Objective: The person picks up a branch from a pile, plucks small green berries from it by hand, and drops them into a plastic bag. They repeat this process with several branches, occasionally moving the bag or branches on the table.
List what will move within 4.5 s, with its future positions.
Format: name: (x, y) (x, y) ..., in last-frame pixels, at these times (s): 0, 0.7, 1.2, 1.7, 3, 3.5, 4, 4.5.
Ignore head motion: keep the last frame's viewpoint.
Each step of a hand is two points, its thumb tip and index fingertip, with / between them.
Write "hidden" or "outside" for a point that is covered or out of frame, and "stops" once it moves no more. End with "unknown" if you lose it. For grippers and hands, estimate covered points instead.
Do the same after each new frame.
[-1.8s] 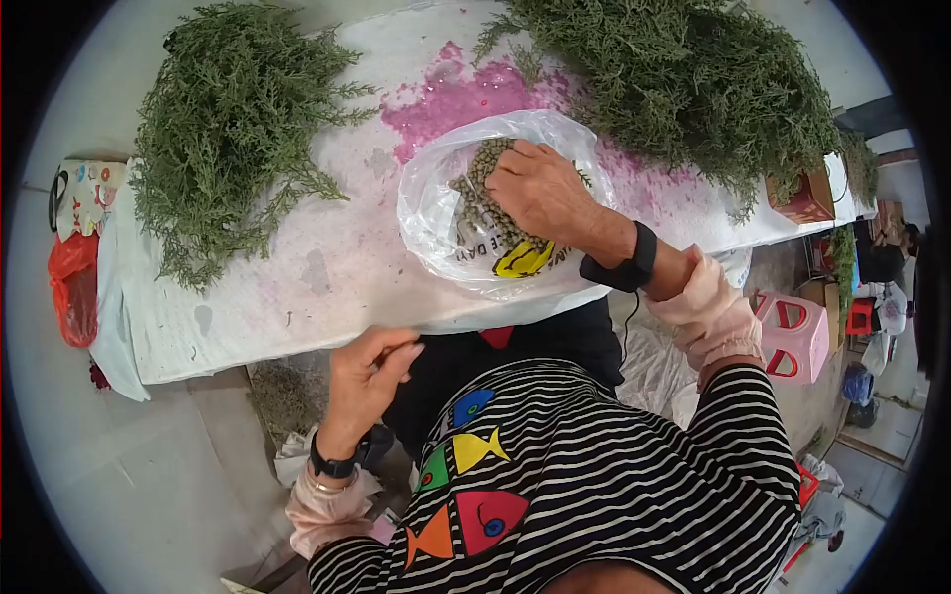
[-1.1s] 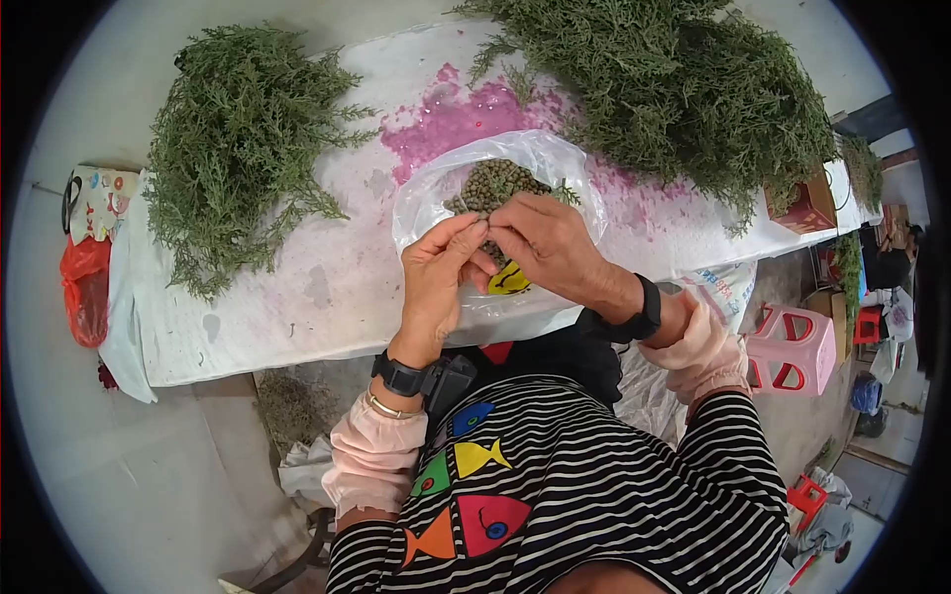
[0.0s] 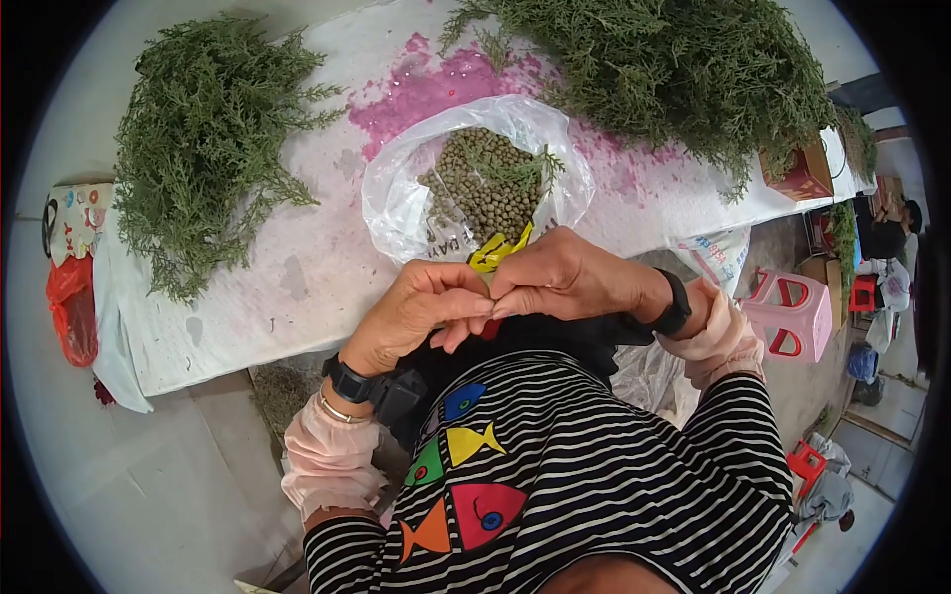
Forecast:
left hand: (483, 305)/(484, 309) (445, 235)/(460, 245) (474, 267)/(477, 276) (501, 303)/(502, 329) (521, 321)/(519, 347) (527, 321)/(526, 349) (528, 323)/(526, 350) (518, 321)/(511, 356)
right hand: (506, 316)/(510, 301) (477, 187)/(475, 156) (498, 283)/(492, 258) (521, 314)/(533, 304) (548, 329)/(545, 317) (545, 332)/(561, 325) (542, 340)/(561, 323) (537, 335)/(552, 329)

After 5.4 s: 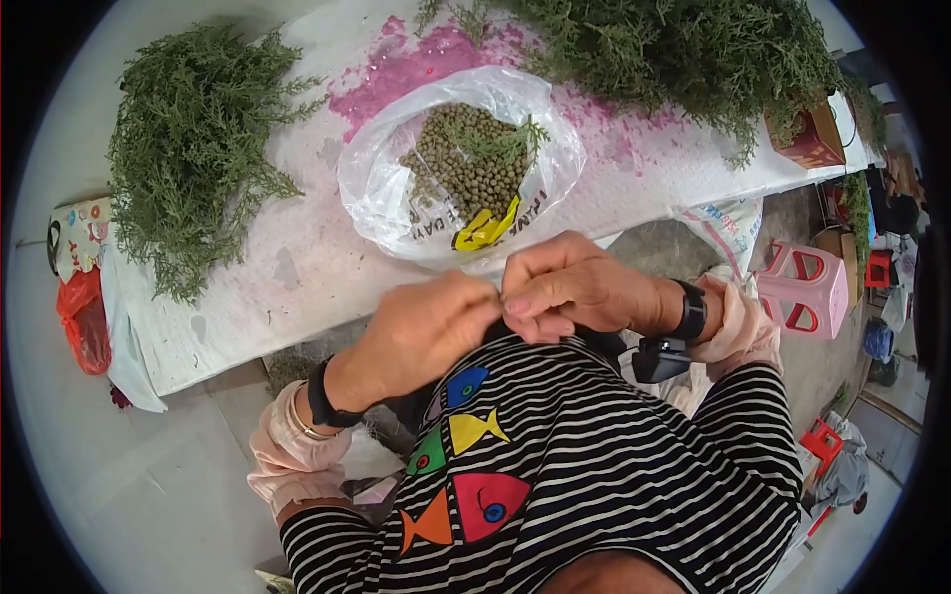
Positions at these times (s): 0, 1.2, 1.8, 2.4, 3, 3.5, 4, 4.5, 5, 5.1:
left hand: (497, 323)/(498, 310) (425, 138)/(429, 122) (467, 304)/(471, 288) (399, 202)/(407, 184) (467, 187)/(469, 157) (470, 175)/(474, 159) (417, 172)/(419, 152) (442, 174)/(448, 143) (457, 256)/(459, 240) (459, 277)/(460, 264)
right hand: (519, 317)/(531, 335) (504, 192)/(503, 173) (489, 295)/(500, 299) (505, 185)/(487, 153) (509, 142)/(506, 121) (516, 158)/(500, 141) (484, 142)/(474, 134) (464, 148)/(459, 161) (482, 253)/(483, 262) (489, 277)/(489, 284)

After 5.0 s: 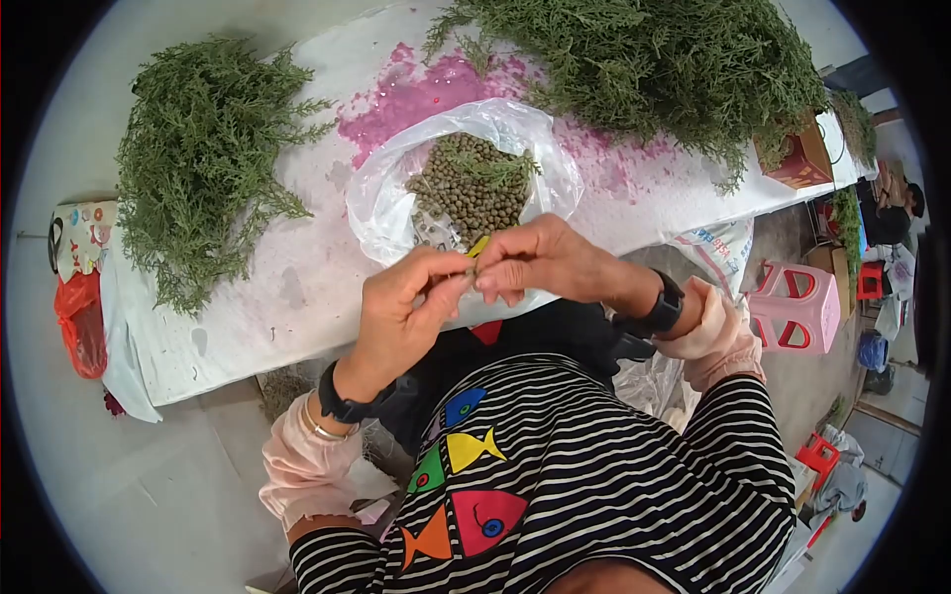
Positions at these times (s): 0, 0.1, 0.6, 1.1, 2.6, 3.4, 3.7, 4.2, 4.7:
left hand: (464, 280)/(466, 265) (466, 300)/(466, 288) (490, 374)/(479, 365) (449, 358)/(456, 383) (483, 321)/(488, 344) (430, 217)/(431, 204) (418, 225)/(417, 210) (419, 229)/(420, 218) (394, 213)/(397, 210)
right hand: (488, 278)/(487, 286) (494, 300)/(493, 307) (504, 373)/(509, 358) (517, 308)/(504, 302) (501, 333)/(511, 316) (529, 358)/(529, 348) (529, 346)/(515, 332) (532, 349)/(528, 340) (528, 346)/(524, 337)

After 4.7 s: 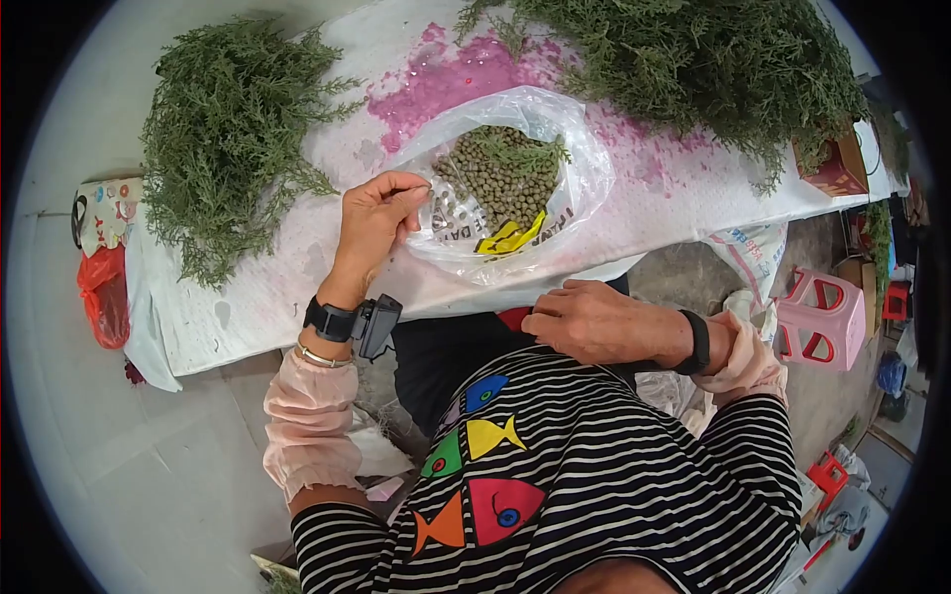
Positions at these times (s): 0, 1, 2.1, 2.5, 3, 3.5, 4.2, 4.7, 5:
left hand: (421, 194)/(425, 190) (467, 314)/(475, 286) (422, 325)/(421, 320) (414, 375)/(413, 368) (390, 381)/(386, 378) (414, 368)/(407, 354) (362, 366)/(358, 358) (428, 297)/(428, 287) (464, 275)/(467, 261)
right hand: (551, 337)/(548, 328) (483, 313)/(497, 301) (505, 236)/(502, 231) (468, 201)/(461, 193) (473, 200)/(466, 194) (477, 203)/(468, 201) (471, 146)/(467, 166) (512, 131)/(503, 151) (531, 139)/(521, 157)

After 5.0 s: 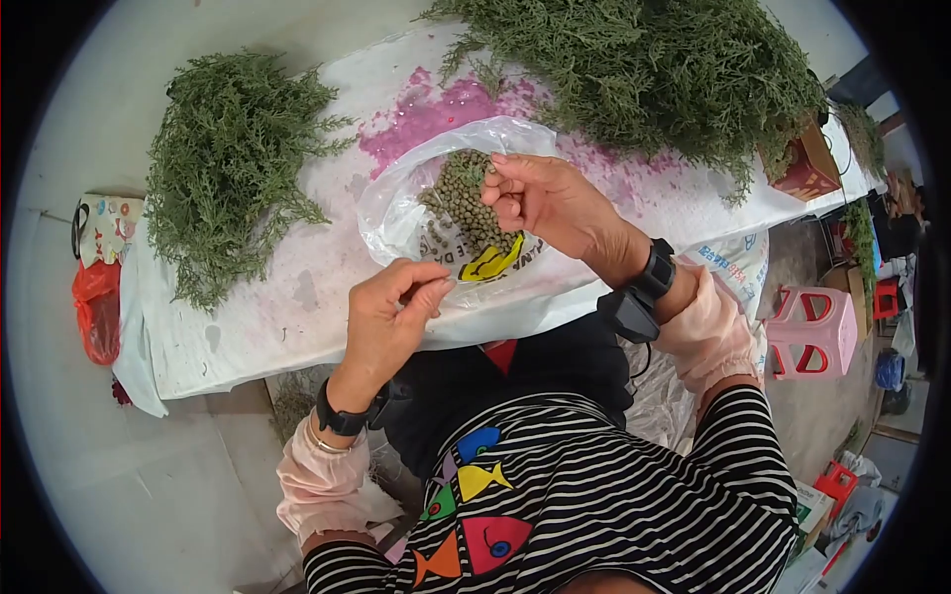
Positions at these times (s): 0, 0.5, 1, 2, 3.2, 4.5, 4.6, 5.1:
small green cypress sprig: (513, 178) (513, 178) (513, 178) (513, 178) (467, 169) hidden hidden hidden
small green cypress sprig: (489, 77) (489, 77) (489, 77) (489, 77) (489, 77) (489, 77) (484, 70) (484, 106)
left hand: (445, 289)/(447, 276) (481, 229)/(485, 204) (480, 231)/(485, 217) (469, 266)/(477, 254) (454, 180)/(456, 165) (231, 110)/(210, 110) (340, 144)/(317, 115) (421, 145)/(415, 127)
right hand: (502, 159)/(495, 176) (499, 202)/(496, 221) (506, 222)/(495, 229) (506, 269)/(503, 257) (479, 191)/(472, 168) (487, 94)/(481, 78) (490, 93)/(484, 79) (533, 141)/(531, 133)

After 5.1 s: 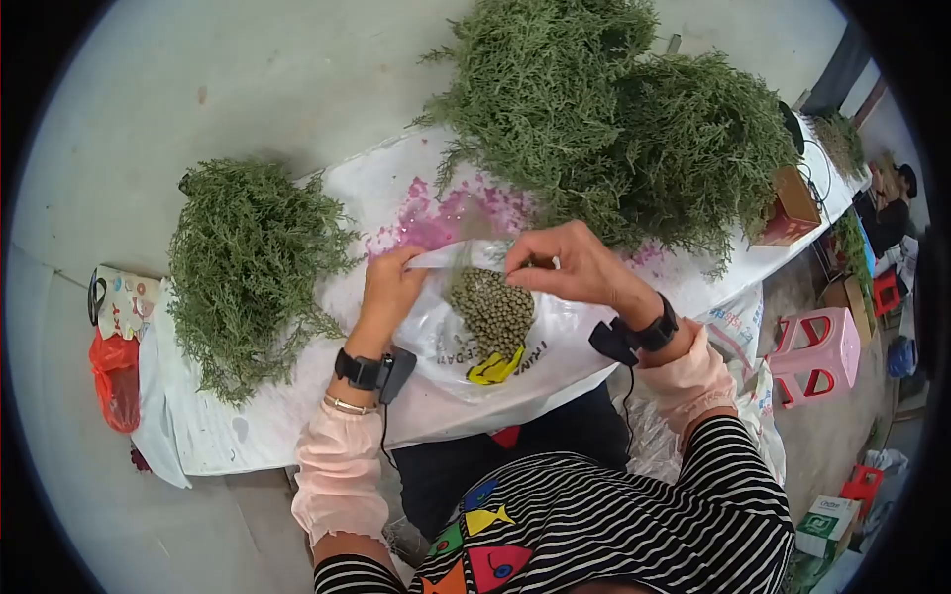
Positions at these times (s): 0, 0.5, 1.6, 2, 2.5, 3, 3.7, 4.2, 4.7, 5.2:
small green cypress sprig: (478, 238) (475, 271) (438, 303) (422, 349) (432, 377) (458, 386) (475, 362) (481, 363) (502, 330) (530, 296)
left hand: (425, 270)/(418, 251) (472, 272)/(466, 243) (428, 262)/(440, 251) (420, 303)/(430, 288) (414, 336)/(421, 313) (466, 328)/(474, 318) (447, 325)/(461, 307) (468, 328)/(463, 299) (474, 321)/(461, 285) (461, 316)/(465, 299)
right hand: (522, 279)/(520, 271) (485, 332)/(473, 320) (501, 260)/(498, 246) (487, 304)/(482, 294) (493, 290)/(489, 289) (484, 320)/(483, 313) (482, 311)/(468, 299) (485, 318)/(472, 308) (527, 278)/(517, 279) (495, 256)/(488, 258)

